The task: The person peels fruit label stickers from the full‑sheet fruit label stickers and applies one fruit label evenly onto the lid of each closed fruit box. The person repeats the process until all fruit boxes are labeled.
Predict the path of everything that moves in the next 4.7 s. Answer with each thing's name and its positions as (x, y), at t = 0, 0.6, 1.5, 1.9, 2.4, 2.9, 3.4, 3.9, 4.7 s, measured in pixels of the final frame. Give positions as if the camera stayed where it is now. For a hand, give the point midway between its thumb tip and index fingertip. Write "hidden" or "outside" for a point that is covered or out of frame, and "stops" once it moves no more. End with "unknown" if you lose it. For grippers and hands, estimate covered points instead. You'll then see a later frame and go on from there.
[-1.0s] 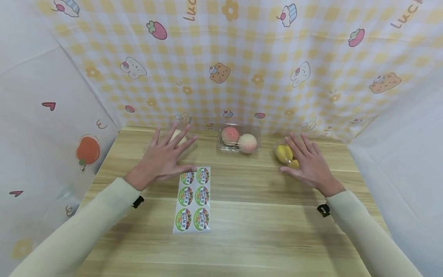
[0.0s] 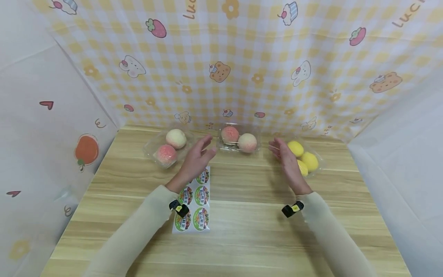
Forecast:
clear plastic box with two peaches: (239, 138) (239, 138) (238, 138) (238, 138) (238, 140) (238, 143) (238, 146) (238, 150) (239, 157)
left hand: (211, 141) (212, 141) (216, 144) (217, 146) (216, 149) (216, 152) (215, 157) (215, 161) (214, 170)
right hand: (277, 140) (261, 143) (258, 144) (258, 145) (259, 147) (260, 150) (260, 154) (261, 159) (261, 167)

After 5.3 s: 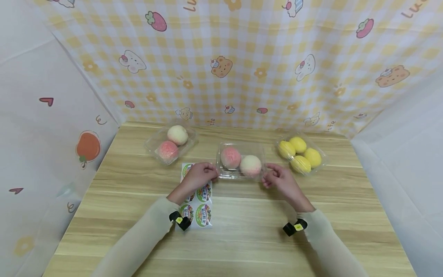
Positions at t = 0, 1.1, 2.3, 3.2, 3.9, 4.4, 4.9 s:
left hand: (216, 174) (202, 169) (186, 178) (188, 175) (187, 177) (188, 182) (186, 179)

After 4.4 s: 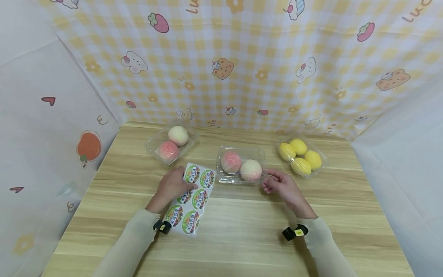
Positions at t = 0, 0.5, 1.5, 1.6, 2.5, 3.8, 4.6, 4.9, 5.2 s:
white sheet of fruit label stickers: (192, 199) (191, 195) (215, 177) (217, 177) (231, 174) (235, 178) stops
round green fruit label sticker: (192, 174) (189, 169) (212, 155) (214, 154) (228, 154) (235, 159) (236, 166) (234, 167) (234, 168)
left hand: (188, 183) (186, 179) (210, 160) (212, 159) (228, 159) (237, 161) (232, 162) (230, 161) (228, 160)
right hand: (263, 177) (263, 177) (266, 174) (267, 173) (250, 150) (239, 152) (238, 157) stops

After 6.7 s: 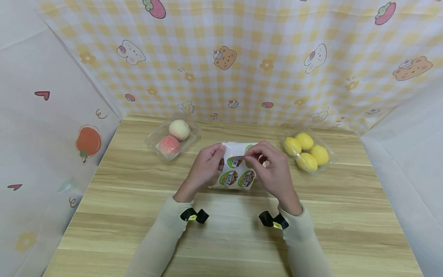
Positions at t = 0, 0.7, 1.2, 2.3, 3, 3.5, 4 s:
white sheet of fruit label stickers: (237, 166) (235, 162) (237, 161) (220, 170) (204, 173) (199, 175) (204, 180)
round green fruit label sticker: (235, 162) (237, 160) (238, 158) (250, 152) stops
left hand: (224, 152) (223, 150) (221, 149) (201, 148) (182, 145) (179, 148) (186, 151)
right hand: (244, 158) (245, 156) (247, 156) (260, 150) stops

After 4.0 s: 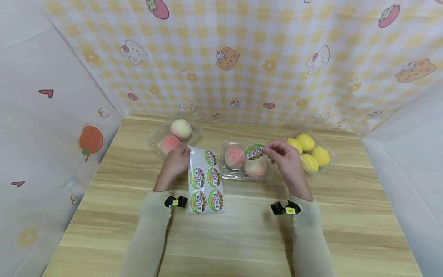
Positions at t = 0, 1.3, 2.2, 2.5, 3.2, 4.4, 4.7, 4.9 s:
round green fruit label sticker: (255, 152) (251, 155) (242, 158) (242, 160) (238, 152) (240, 150) (244, 151) (246, 150)
left hand: (187, 151) (204, 151) (241, 158) (239, 160) (231, 149) (229, 151) (232, 153) (234, 154)
right hand: (264, 149) (259, 152) (249, 158) (248, 159) (242, 161) (248, 158) (252, 155) (254, 153)

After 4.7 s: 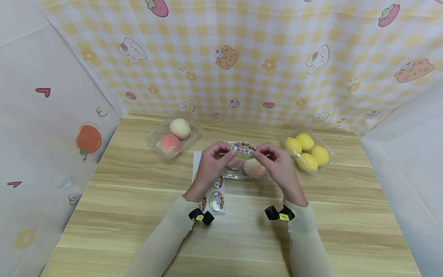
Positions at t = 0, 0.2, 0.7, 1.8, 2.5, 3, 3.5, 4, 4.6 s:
left hand: (232, 152) (233, 153) (234, 155) (235, 159) (235, 159) (236, 160) stops

